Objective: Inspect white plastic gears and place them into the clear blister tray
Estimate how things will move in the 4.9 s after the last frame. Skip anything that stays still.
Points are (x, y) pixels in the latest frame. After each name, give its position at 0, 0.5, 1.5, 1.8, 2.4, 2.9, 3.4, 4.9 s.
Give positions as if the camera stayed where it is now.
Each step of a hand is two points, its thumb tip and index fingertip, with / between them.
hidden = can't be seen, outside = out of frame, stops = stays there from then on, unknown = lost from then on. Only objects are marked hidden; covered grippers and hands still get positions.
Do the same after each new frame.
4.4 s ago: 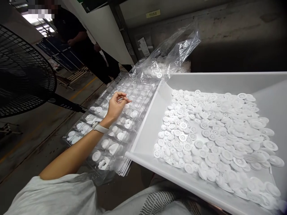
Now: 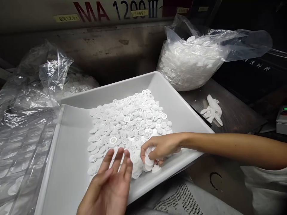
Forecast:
handful of white plastic gears: (149, 159) (143, 162) (128, 169) (128, 170) (124, 168) (133, 165) (134, 160) (139, 158)
right hand: (145, 161)/(144, 162) (127, 167)/(120, 169) (155, 165)/(155, 171) (146, 179)/(151, 184) (145, 178)/(149, 182) (127, 168)/(130, 161) (137, 167)/(143, 169) (154, 163)/(144, 157)

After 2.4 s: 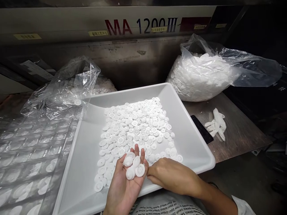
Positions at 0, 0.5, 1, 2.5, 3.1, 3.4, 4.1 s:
handful of white plastic gears: (134, 165) (141, 165) (143, 160) (147, 160) stops
left hand: (132, 154)/(133, 149) (141, 152)/(144, 144) (143, 151)/(148, 143) (143, 154)/(147, 141) (142, 155)/(145, 140) (141, 155)/(144, 142) (137, 155)/(141, 141)
right hand: (150, 177)/(152, 180) (138, 167)/(139, 161) (146, 168)/(150, 169) (159, 166)/(151, 160) (162, 166)/(153, 163) (168, 158)/(162, 152) (168, 160)/(166, 147)

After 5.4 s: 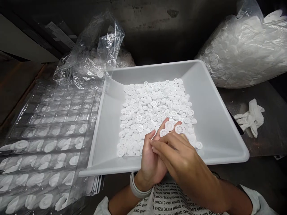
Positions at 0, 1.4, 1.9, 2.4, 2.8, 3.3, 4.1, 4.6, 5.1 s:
handful of white plastic gears: (170, 128) (173, 142) (173, 141) (173, 142) (172, 140) (172, 140) (171, 141) (171, 139) (168, 138)
left hand: (156, 130)/(168, 119) (164, 135)/(174, 120) (163, 132)/(174, 119) (163, 134)/(174, 121) (162, 132)/(172, 119) (161, 132)/(170, 118) (159, 133)/(169, 118) (160, 131)/(169, 117) (159, 131)/(166, 117)
right hand: (162, 152)/(150, 149) (182, 132)/(177, 126) (183, 136)/(183, 123) (185, 135)/(185, 121) (184, 146)/(190, 119) (180, 150)/(185, 121) (177, 160)/(187, 123) (177, 158)/(184, 123) (180, 154)/(186, 136)

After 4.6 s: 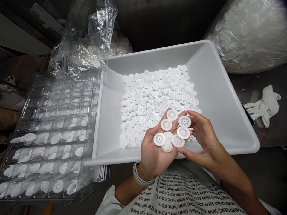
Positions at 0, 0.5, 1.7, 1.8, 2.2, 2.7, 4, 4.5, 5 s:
left hand: (161, 122)/(171, 107) (160, 122)/(168, 107) stops
right hand: (179, 149)/(188, 113) (183, 146)/(189, 127) (171, 151)/(171, 142) (170, 150)/(169, 142) (177, 160)/(167, 159) (176, 156)/(167, 152) (179, 159)/(172, 156) unknown

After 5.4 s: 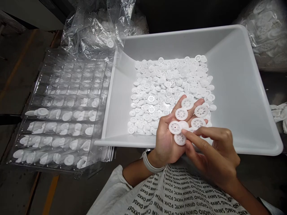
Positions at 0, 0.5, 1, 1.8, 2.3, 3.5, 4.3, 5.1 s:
left hand: (174, 111)/(186, 94) (176, 111)/(186, 95) (174, 110)/(183, 95) (179, 117)/(183, 94) (181, 119)/(183, 95) (177, 115)/(186, 97) (174, 113)/(188, 98) (173, 112)/(187, 98)
right hand: (186, 141)/(185, 133) (186, 131)/(187, 117) (189, 131)/(188, 125) (192, 133)/(186, 129) (202, 136)/(203, 129) (207, 133)/(213, 118) (204, 130)/(208, 112) (217, 126)/(223, 107)

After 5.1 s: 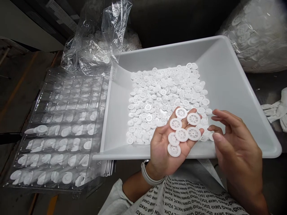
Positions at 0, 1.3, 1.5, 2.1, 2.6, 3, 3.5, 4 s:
handful of white plastic gears: (183, 130) (202, 127) (203, 128) (202, 133) (188, 133) (183, 127) (187, 127) (189, 130)
left hand: (168, 121)/(181, 106) (187, 119)/(184, 105) (188, 117)/(195, 110) (186, 118)/(195, 110) (181, 120)/(181, 117) (177, 118)/(181, 110) (179, 116)/(189, 105) (185, 118)/(192, 110)
right hand: (212, 133)/(215, 114) (222, 113)/(213, 106) (225, 111)/(216, 110) (236, 111)/(229, 114) (242, 115)/(236, 120) (241, 125)/(224, 128) (196, 135)/(198, 126) (201, 136)/(201, 132)

